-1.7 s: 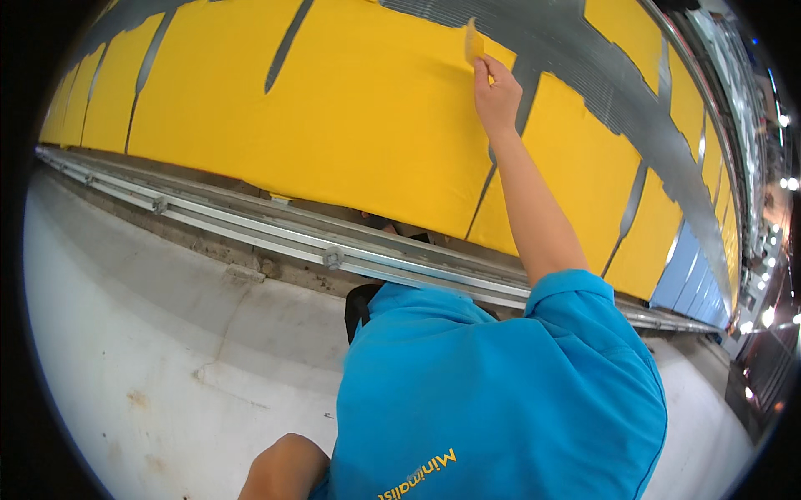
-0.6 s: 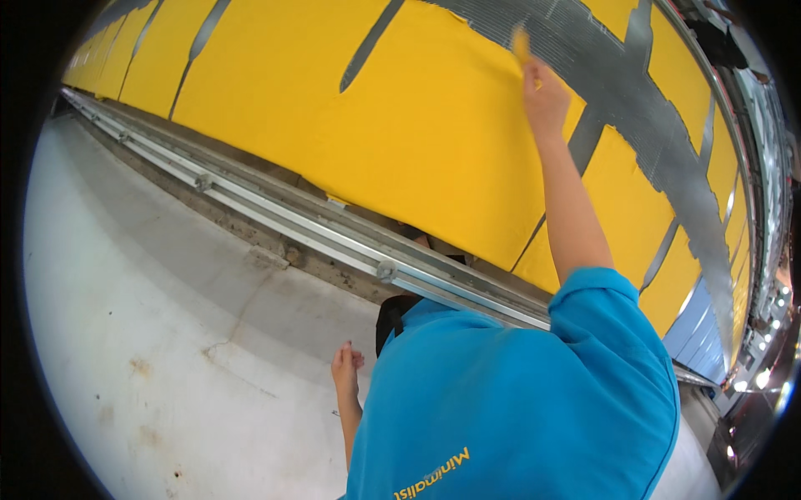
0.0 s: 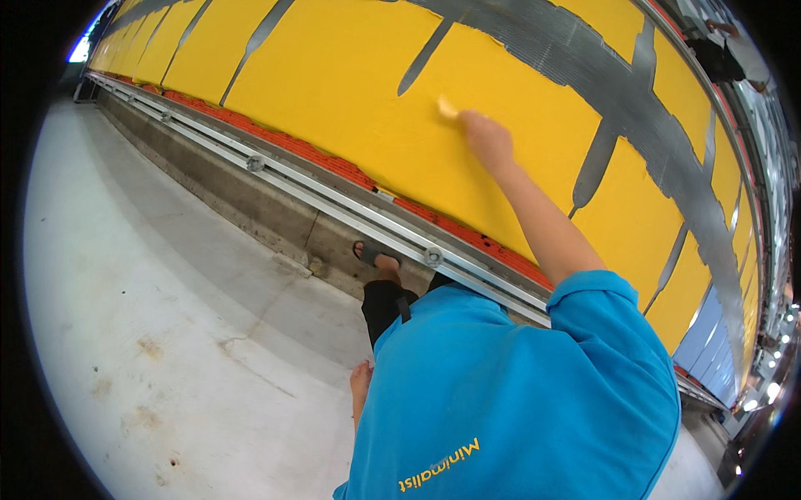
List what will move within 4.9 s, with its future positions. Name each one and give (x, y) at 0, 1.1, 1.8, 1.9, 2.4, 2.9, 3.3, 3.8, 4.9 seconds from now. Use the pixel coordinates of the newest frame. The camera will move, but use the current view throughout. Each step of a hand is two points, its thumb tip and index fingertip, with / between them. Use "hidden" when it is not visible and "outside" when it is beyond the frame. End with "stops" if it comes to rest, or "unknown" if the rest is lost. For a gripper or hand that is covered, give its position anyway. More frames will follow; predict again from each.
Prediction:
yellow plastic scraper: (448, 109) (247, 137) (236, 36) (214, 36) (237, 56) (221, 10) (175, 23) (150, 61) (130, 66)
left hand: (365, 361)/(371, 363) (231, 247)/(238, 251) (198, 240)/(206, 246) (192, 228)/(201, 234) (172, 229)/(178, 233) (152, 187)/(158, 191) (138, 194)/(143, 198) (138, 174)/(143, 178) (116, 165)/(120, 168)
right hand: (462, 133)/(457, 126) (275, 120)/(264, 113) (245, 43)/(239, 39) (224, 40)/(219, 36) (237, 63)/(239, 58) (216, 21)/(222, 17) (177, 25)/(180, 22) (152, 61)/(152, 59) (130, 70)/(131, 69)

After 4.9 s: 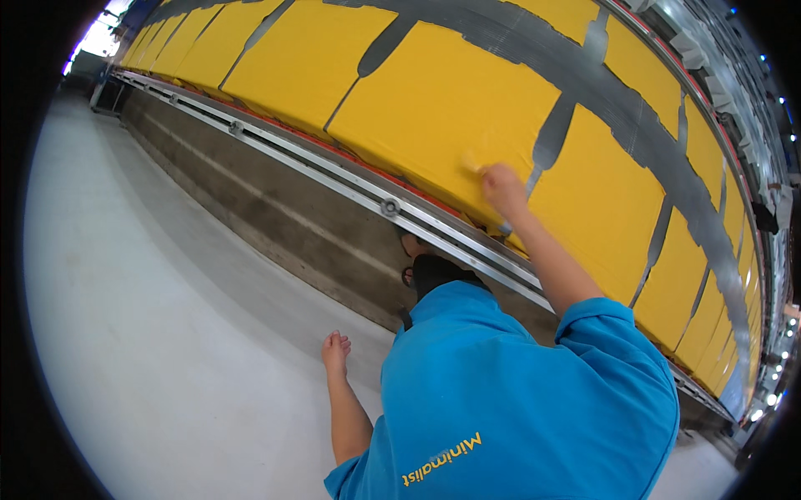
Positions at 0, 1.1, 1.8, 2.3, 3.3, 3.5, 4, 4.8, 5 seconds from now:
yellow plastic scraper: (472, 164) (517, 72) (344, 35) (303, 95) (339, 6) (323, 16) (241, 23) (266, 3) (273, 7)
left hand: (338, 334)/(342, 335) (297, 262)/(301, 267) (268, 274)/(275, 279) (228, 269)/(233, 273) (198, 188)/(203, 194) (189, 165)/(196, 171) (182, 201)/(186, 207) (163, 175)/(168, 178) (172, 191)/(175, 196)
right hand: (484, 182)/(480, 177) (515, 86)/(515, 79) (360, 43)/(356, 40) (308, 101)/(307, 95) (337, 13)/(341, 12) (325, 17)/(328, 15) (245, 27)/(245, 25) (263, 10)/(268, 7) (270, 11)/(275, 8)

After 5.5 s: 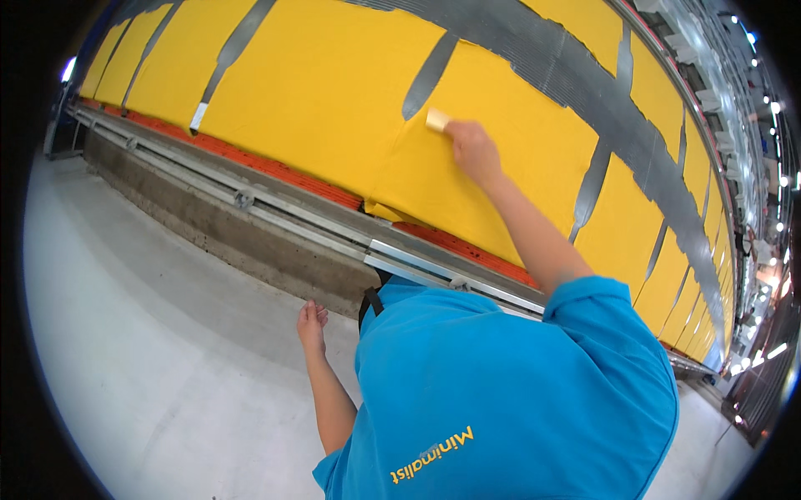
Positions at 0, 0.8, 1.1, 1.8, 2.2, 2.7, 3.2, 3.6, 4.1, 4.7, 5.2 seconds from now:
yellow plastic scraper: (438, 121) (319, 122) (345, 86) (255, 47) (280, 99) (221, 81) (201, 135) (256, 102) (291, 140) (203, 38) outside
left hand: (311, 303)/(319, 305) (307, 362)/(313, 361) (298, 352)/(302, 352) (211, 287)/(218, 289) (191, 292)/(199, 296) (143, 237)/(150, 240) (149, 256)/(153, 258) (124, 180)/(130, 182) (132, 203)/(136, 206) (127, 180)/(132, 185) (125, 213)/(130, 219)
right hand: (457, 140)/(449, 132) (339, 131)/(332, 128) (357, 97)/(351, 87) (270, 53)/(265, 50) (271, 116)/(275, 109) (222, 91)/(228, 85) (212, 128)/(216, 125) (250, 117)/(255, 110) (278, 157)/(286, 156) (201, 43)/(207, 40) (233, 1)/outside

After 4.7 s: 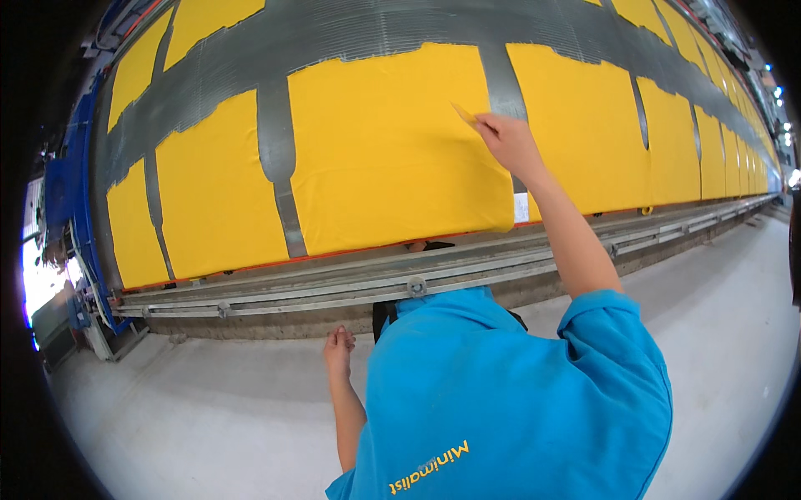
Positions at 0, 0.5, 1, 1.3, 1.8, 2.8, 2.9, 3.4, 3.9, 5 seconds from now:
yellow plastic scraper: (466, 116) (408, 44) (459, 115) (433, 243) (356, 249) (387, 251) (379, 225) (406, 229) (451, 213) (531, 216)
left hand: (340, 329)/(345, 328) (368, 360)/(372, 361) (347, 346)/(351, 345) (359, 350)/(363, 350) (359, 364)/(363, 363) (356, 350)/(360, 349) (360, 356)/(365, 356) (354, 365)/(359, 362) (332, 255)/(340, 257) (315, 272)/(312, 280)
right hand: (481, 125)/(477, 119) (426, 58)/(418, 51) (484, 127)/(475, 116) (462, 229)/(449, 223) (394, 247)/(383, 242) (411, 238)/(405, 237) (407, 224)/(402, 221) (416, 229)/(417, 226) (456, 223)/(451, 220) (535, 224)/(525, 229)

